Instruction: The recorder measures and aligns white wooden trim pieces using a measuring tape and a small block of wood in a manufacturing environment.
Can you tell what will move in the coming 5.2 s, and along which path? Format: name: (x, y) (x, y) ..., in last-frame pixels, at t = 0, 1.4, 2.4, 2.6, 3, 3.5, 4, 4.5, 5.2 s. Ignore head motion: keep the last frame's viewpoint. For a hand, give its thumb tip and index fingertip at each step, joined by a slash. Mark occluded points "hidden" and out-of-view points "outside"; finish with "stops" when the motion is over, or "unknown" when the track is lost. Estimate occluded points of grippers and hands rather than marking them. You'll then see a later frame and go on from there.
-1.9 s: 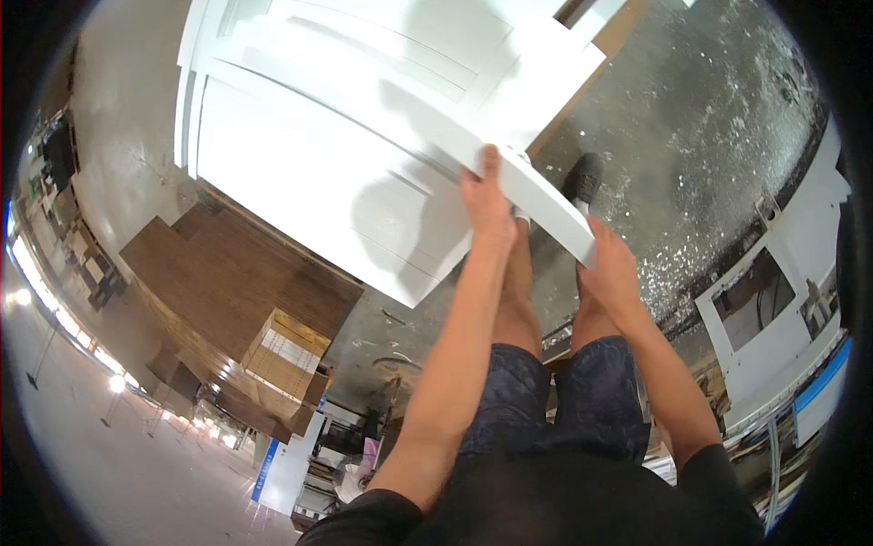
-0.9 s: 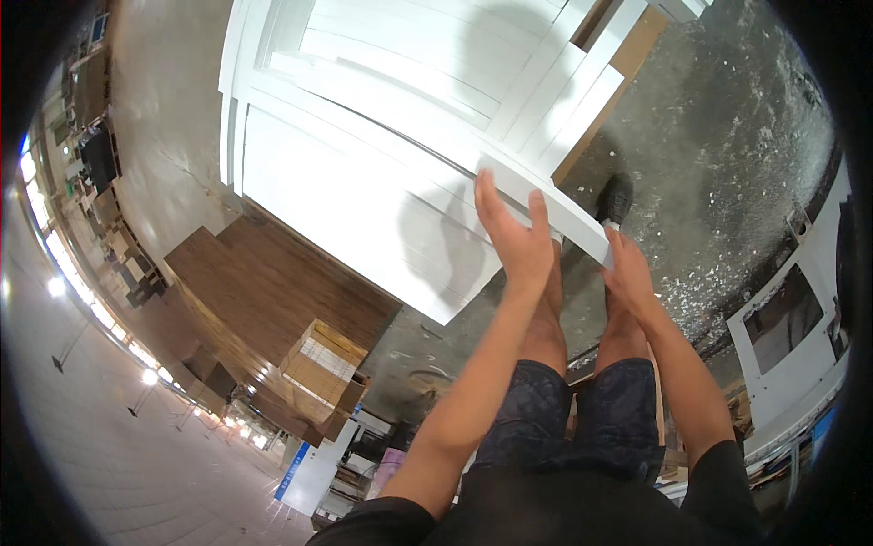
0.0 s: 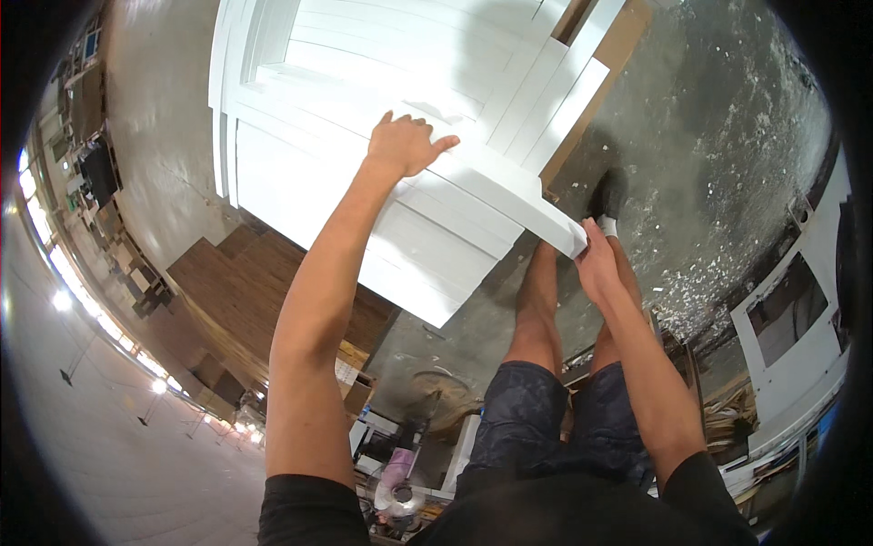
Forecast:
white trim board: (430, 153) (366, 164) (371, 170) hidden hidden hidden hidden hidden hidden
left hand: (457, 138)/(426, 132) (431, 191)/(424, 200) (463, 243)/(434, 237) (479, 316)/(468, 311) (637, 331)/(632, 296) (561, 475)/(572, 470) (524, 477)/(530, 473) (566, 478)/(579, 472) (655, 475)/(668, 480)
right hand: (588, 222)/(577, 218) (478, 224)/(491, 168) (527, 229)/(539, 192) (634, 265)/(639, 242) (532, 475)/(530, 444) outside outside (574, 537)/(577, 527) (586, 460)/(585, 468)

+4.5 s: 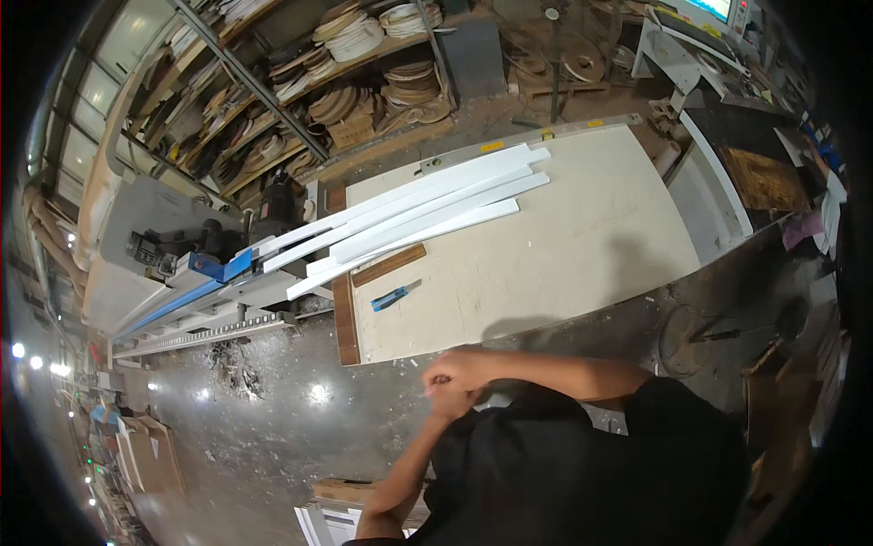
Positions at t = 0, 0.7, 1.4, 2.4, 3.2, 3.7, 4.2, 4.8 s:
bundle of white trim strips: (409, 229) (415, 232) (410, 240) (429, 311) (437, 323) (431, 322) (430, 327) (434, 333)
white trim strip: hidden hidden hidden (264, 234) (264, 234) (264, 234) (264, 234) (302, 213)
white trim strip: (389, 199) (389, 199) (389, 199) (389, 199) (383, 201) (366, 202) (355, 208) (356, 198)
left hand: (483, 387)/(475, 371) (411, 248)/(396, 223) (361, 270)/(359, 251) (383, 338)/(381, 320) (415, 206)/(402, 197) (352, 230)/(352, 210) (322, 244)/(324, 226) (305, 232)/(295, 219)
right hand: (432, 399)/(439, 393) (488, 336)/(510, 295) (481, 340)/(507, 294) (470, 299)/(455, 288) (469, 315)/(460, 305) (465, 312)/(458, 305) (469, 316)/(461, 307) (479, 322)/(469, 311)

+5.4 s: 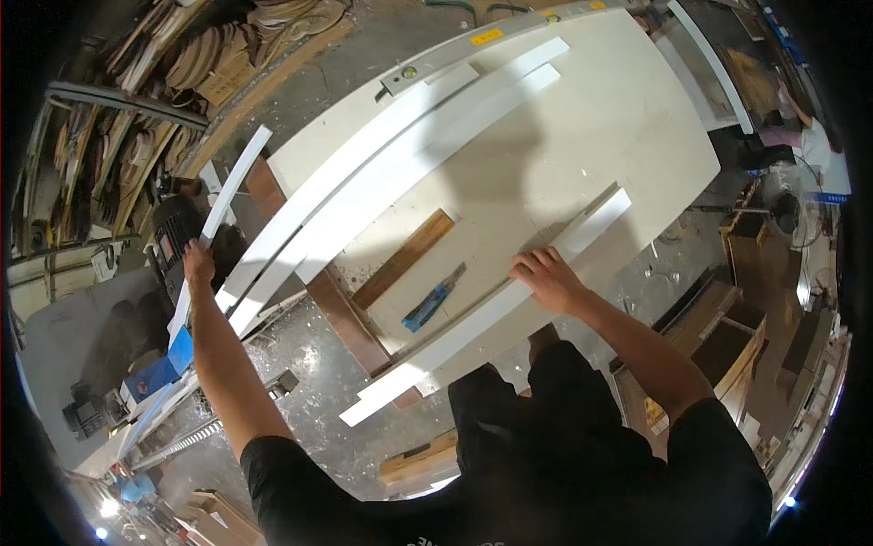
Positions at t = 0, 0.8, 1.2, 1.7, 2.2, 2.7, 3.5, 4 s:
bundle of white trim strips: (488, 314) (498, 305) (502, 301) (539, 288) (514, 307) (500, 313) (521, 279) (356, 403)
white trim strip: (213, 225) (325, 182) (311, 178) (448, 292) hidden hidden hidden hidden
white trim strip: (321, 184) (345, 179) (342, 167) (505, 272) hidden hidden hidden hidden
left hand: (207, 247)/(198, 238) (323, 205)/(314, 173) (300, 203)/(285, 175) (433, 316)/(414, 292) (469, 335)/(461, 312) (484, 334)/(459, 314) (502, 344)/(469, 287) (281, 455)/(279, 349)
right hand: (534, 283)/(519, 272) (538, 281)/(525, 272) (528, 280)/(517, 273) (515, 330)/(494, 327) (538, 277)/(525, 269) (549, 295)/(537, 267) (496, 284)/(499, 237) (464, 332)/(436, 272)

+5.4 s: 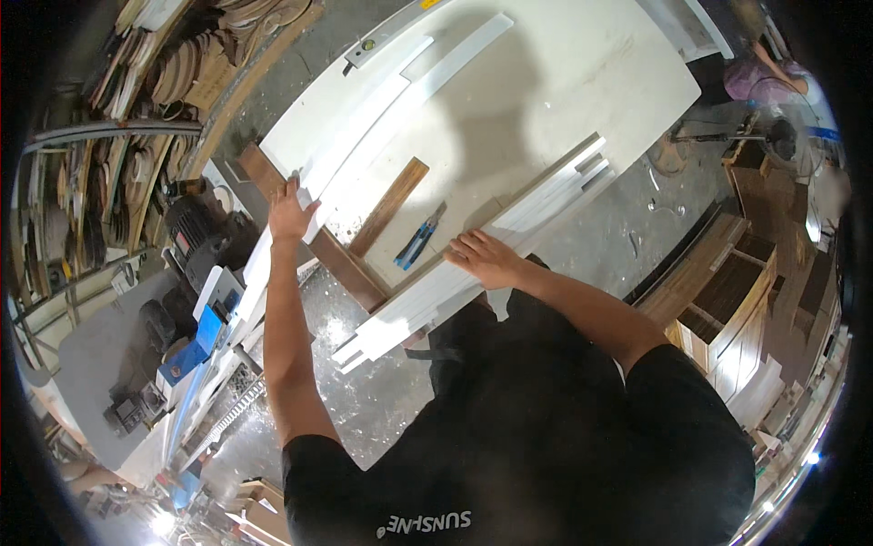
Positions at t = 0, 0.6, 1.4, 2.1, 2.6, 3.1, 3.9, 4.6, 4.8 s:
bundle of white trim strips: (471, 262) (475, 252) (466, 264) (463, 271) (463, 271) (463, 271) (449, 268) stops
small bunch of white trim strips: (338, 147) (335, 163) (362, 144) (394, 139) (454, 83) (303, 132) hidden hidden hidden
left hand: (317, 203)/(293, 176) (311, 208)/(294, 193) (359, 157)/(342, 148) (398, 153)/(379, 133) (469, 137)/(384, 97) (374, 267)/(335, 237) (406, 287)/(382, 269) (411, 280)/(401, 271) (395, 266)/(386, 259)
right hand: (472, 270)/(446, 250) (465, 271)/(440, 255) (482, 262)/(462, 244) (466, 229)/(452, 204) (444, 45)/(414, 33) (400, 146)/(358, 109) (460, 244)/(443, 223) (457, 255)/(441, 223) (457, 255)/(445, 215)

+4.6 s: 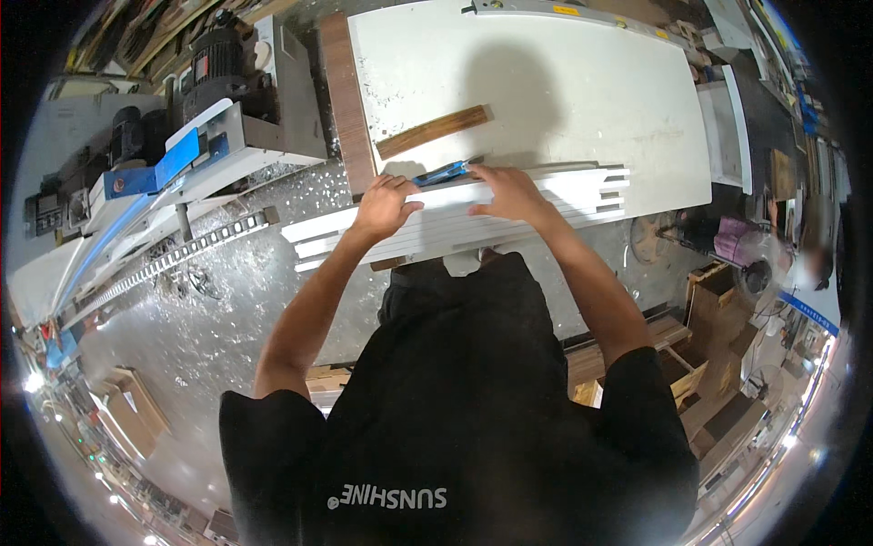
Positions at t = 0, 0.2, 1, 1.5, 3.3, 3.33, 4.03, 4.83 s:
bundle of white trim strips: (457, 218) (459, 217) (454, 219) (450, 218) (497, 207) (500, 208) (493, 206) (488, 205)
brown wooden block: (434, 131) (434, 131) (429, 127) (273, 228) (336, 234) stops
left hand: (421, 204)/(415, 192) (416, 181)/(411, 171) (415, 143)/(413, 121) (280, 245)/(277, 236) (332, 247)/(343, 255) (335, 248)/(343, 255) (339, 247)/(344, 242) (336, 248)/(336, 238)
right hand: (473, 204)/(474, 171) (475, 204)/(478, 168) (463, 250)/(447, 183) (489, 241)/(463, 186) (641, 173)/(628, 163) (642, 173)/(627, 163) (645, 166)/(631, 161) (510, 193)/(534, 142)

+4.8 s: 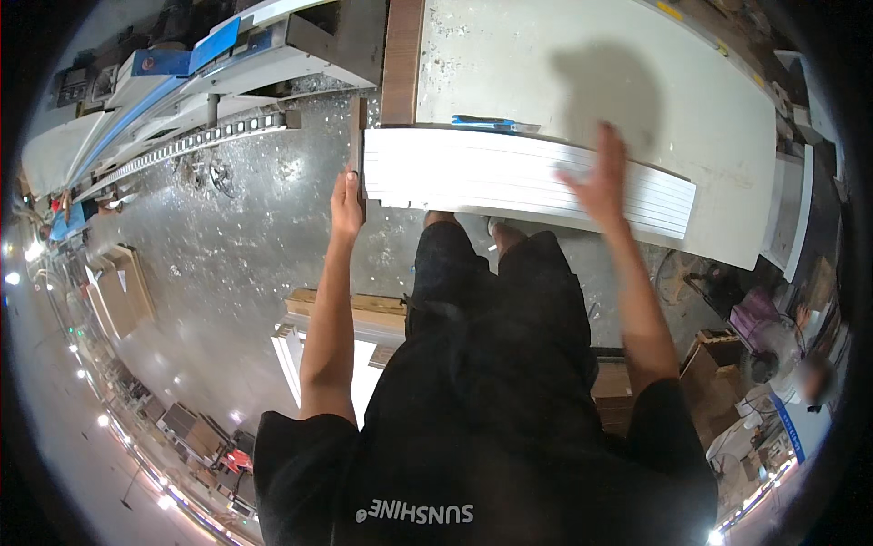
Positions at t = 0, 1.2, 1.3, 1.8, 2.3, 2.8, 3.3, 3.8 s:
bundle of white trim strips: (529, 175) (497, 171) (496, 172) (494, 172) (503, 179) (497, 174) stops
brown wooden block: (357, 157) (384, 148) (381, 148) (374, 150) stops
left hand: (351, 173)/(356, 164) (377, 178)/(377, 161) (375, 177)/(375, 160) (361, 174)/(370, 160) (359, 175)/(368, 161) (357, 170)/(367, 154) stops
right hand: (557, 171)/(600, 123) (435, 209)/(420, 134) (433, 209)/(417, 134) (417, 214)/(402, 136) (420, 220)/(392, 148) stops

